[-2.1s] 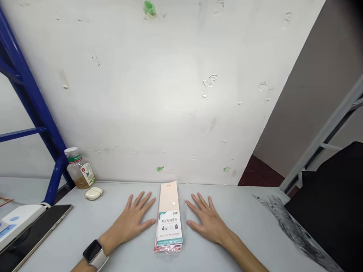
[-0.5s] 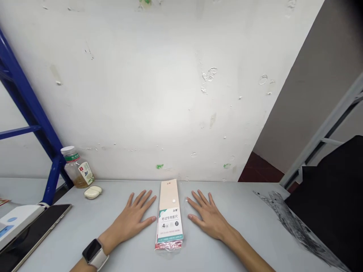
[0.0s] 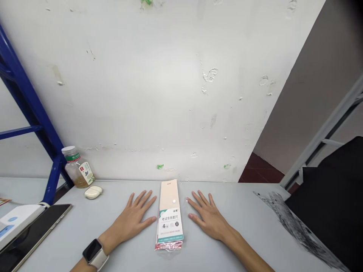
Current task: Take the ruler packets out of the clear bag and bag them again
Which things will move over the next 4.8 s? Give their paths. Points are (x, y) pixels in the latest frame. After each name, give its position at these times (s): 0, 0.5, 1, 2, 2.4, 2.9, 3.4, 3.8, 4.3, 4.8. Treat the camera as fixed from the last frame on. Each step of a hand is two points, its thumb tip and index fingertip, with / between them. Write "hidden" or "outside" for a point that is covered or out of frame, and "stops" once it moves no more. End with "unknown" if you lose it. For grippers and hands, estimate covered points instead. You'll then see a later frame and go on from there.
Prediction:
teal ruler packet card: (170, 212) (170, 212) (170, 212) (170, 212) (170, 212) (169, 211) (172, 212) (174, 214) (186, 204) (200, 208)
clear plastic bag: (170, 215) (170, 215) (170, 215) (170, 215) (171, 214) (170, 214) (173, 215) (173, 215) (163, 206) (136, 215)

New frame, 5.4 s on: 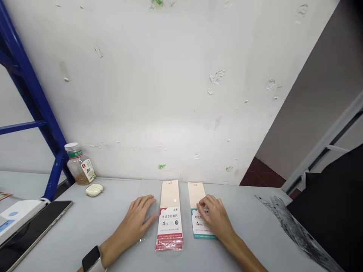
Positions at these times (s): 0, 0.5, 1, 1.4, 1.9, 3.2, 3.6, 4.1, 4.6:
red ruler packet card: (170, 212) (171, 211) (171, 211) (177, 213) (196, 203) (199, 201) stops
clear plastic bag: (170, 215) (171, 213) (171, 215) (172, 215) (149, 216) (143, 209) stops
left hand: (156, 214)/(159, 203) (163, 225)/(164, 207) (163, 212)/(162, 214) (164, 217)/(161, 214) (148, 197)/(152, 195) (148, 203)/(152, 200) (162, 222)/(166, 215) (163, 222)/(166, 209) (164, 214)/(163, 210)
right hand: (199, 205)/(199, 212) (181, 224)/(180, 218) (184, 218)/(183, 225) (188, 212)/(190, 221) (202, 198)/(205, 208) (193, 214)/(190, 216) (184, 223)/(179, 218) (182, 229)/(182, 226) (185, 218)/(184, 228)

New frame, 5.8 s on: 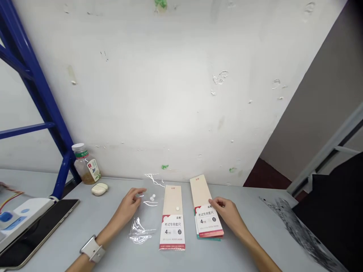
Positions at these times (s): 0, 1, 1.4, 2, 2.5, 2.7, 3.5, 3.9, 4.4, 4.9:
red ruler packet card: (172, 218) (172, 218) (172, 218) (173, 216) (174, 213) (175, 209) (205, 201) (205, 206) (203, 209) (200, 210)
clear plastic bag: (172, 219) (172, 219) (172, 219) (173, 219) (174, 217) (170, 215) (153, 206) (148, 212) (150, 213) (154, 213)
left hand: (141, 197)/(147, 192) (142, 199)/(144, 196) (149, 203)/(151, 197) (162, 221)/(166, 208) (164, 210)/(165, 205) (163, 207)/(163, 203) (146, 196)/(151, 187) (143, 196)/(144, 191) (148, 198)/(145, 193) (150, 199)/(147, 193)
right hand: (210, 200)/(217, 211) (210, 202)/(211, 209) (192, 218)/(187, 216) (184, 221)/(183, 224) (186, 220)/(186, 225) (187, 218)/(189, 224) (210, 200)/(211, 195) (213, 205)/(212, 201) (210, 209)/(206, 203) (206, 204)/(206, 201)

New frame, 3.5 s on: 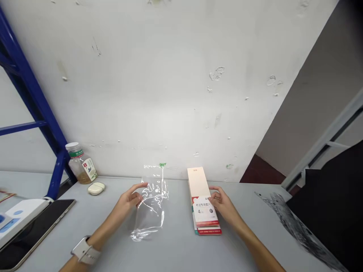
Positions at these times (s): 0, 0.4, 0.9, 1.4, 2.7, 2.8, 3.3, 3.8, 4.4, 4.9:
teal ruler packet card: (196, 230) (196, 230) (196, 230) hidden (188, 233) stops
red ruler packet card: (202, 198) (203, 202) (201, 206) (198, 206) (191, 205) stops
clear plastic bag: (150, 204) (146, 211) (148, 211) (152, 211) (164, 211) stops
left hand: (144, 194)/(148, 185) (141, 194)/(142, 190) (145, 196)/(142, 192) (147, 197)/(145, 191) (153, 205)/(154, 193) (154, 206)/(155, 193) (154, 209)/(156, 191) (154, 206)/(158, 194) (155, 210)/(160, 191) (155, 210)/(159, 190)
right hand: (208, 196)/(208, 191) (210, 201)/(209, 197) (207, 205)/(204, 200) (204, 200)/(204, 197) (195, 238)/(192, 198) (194, 238)/(192, 198) (196, 214)/(196, 193) stops

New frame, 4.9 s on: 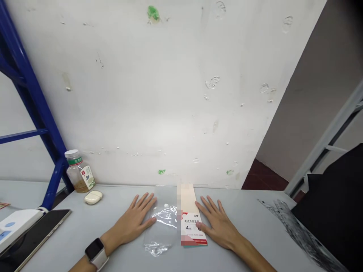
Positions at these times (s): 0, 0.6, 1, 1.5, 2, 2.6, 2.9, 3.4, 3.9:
red ruler packet card: (191, 215) (191, 215) (191, 215) (191, 215) (191, 215) (195, 217) (193, 215) (188, 233) (183, 232)
clear plastic bag: (163, 221) (163, 221) (163, 221) (163, 221) (163, 221) (161, 226) (164, 226) (165, 226) (164, 229)
left hand: (154, 220)/(159, 198) (153, 220)/(158, 199) (153, 220)/(158, 199) (153, 220)/(158, 199) (153, 220)/(158, 199) (161, 218)/(164, 216) (163, 218)/(163, 221) (166, 224)/(168, 226) (168, 229)/(171, 231)

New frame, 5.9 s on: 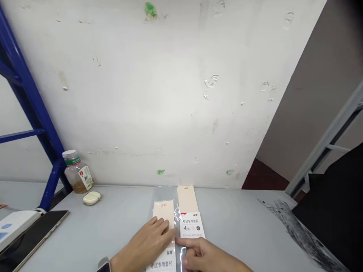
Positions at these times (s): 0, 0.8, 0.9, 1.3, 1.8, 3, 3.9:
red ruler packet card: (189, 213) (189, 213) (189, 213) (190, 216) (194, 214) (192, 234) (186, 234)
red ruler packet card: (165, 234) (136, 221) (137, 218) (126, 223) stops
clear plastic bag: (165, 237) (135, 224) (136, 221) (126, 225) stops
left hand: (171, 237)/(174, 239) (137, 213)/(151, 211) (146, 216)/(158, 208) (161, 224)/(169, 209) (161, 226)/(168, 214) (162, 217)/(166, 221) (166, 223)/(171, 228)
right hand: (180, 264)/(174, 240) (197, 219)/(193, 222) (199, 217)/(197, 215) (200, 237)/(198, 219) (199, 219)/(206, 219) (206, 241)/(196, 224) (194, 236)/(192, 213)

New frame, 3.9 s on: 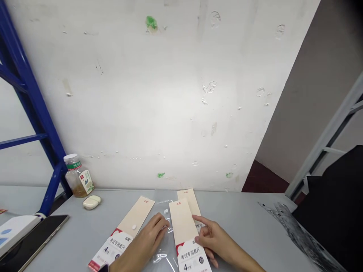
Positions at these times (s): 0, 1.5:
left hand: (166, 227)/(171, 232) (163, 224)/(163, 217)

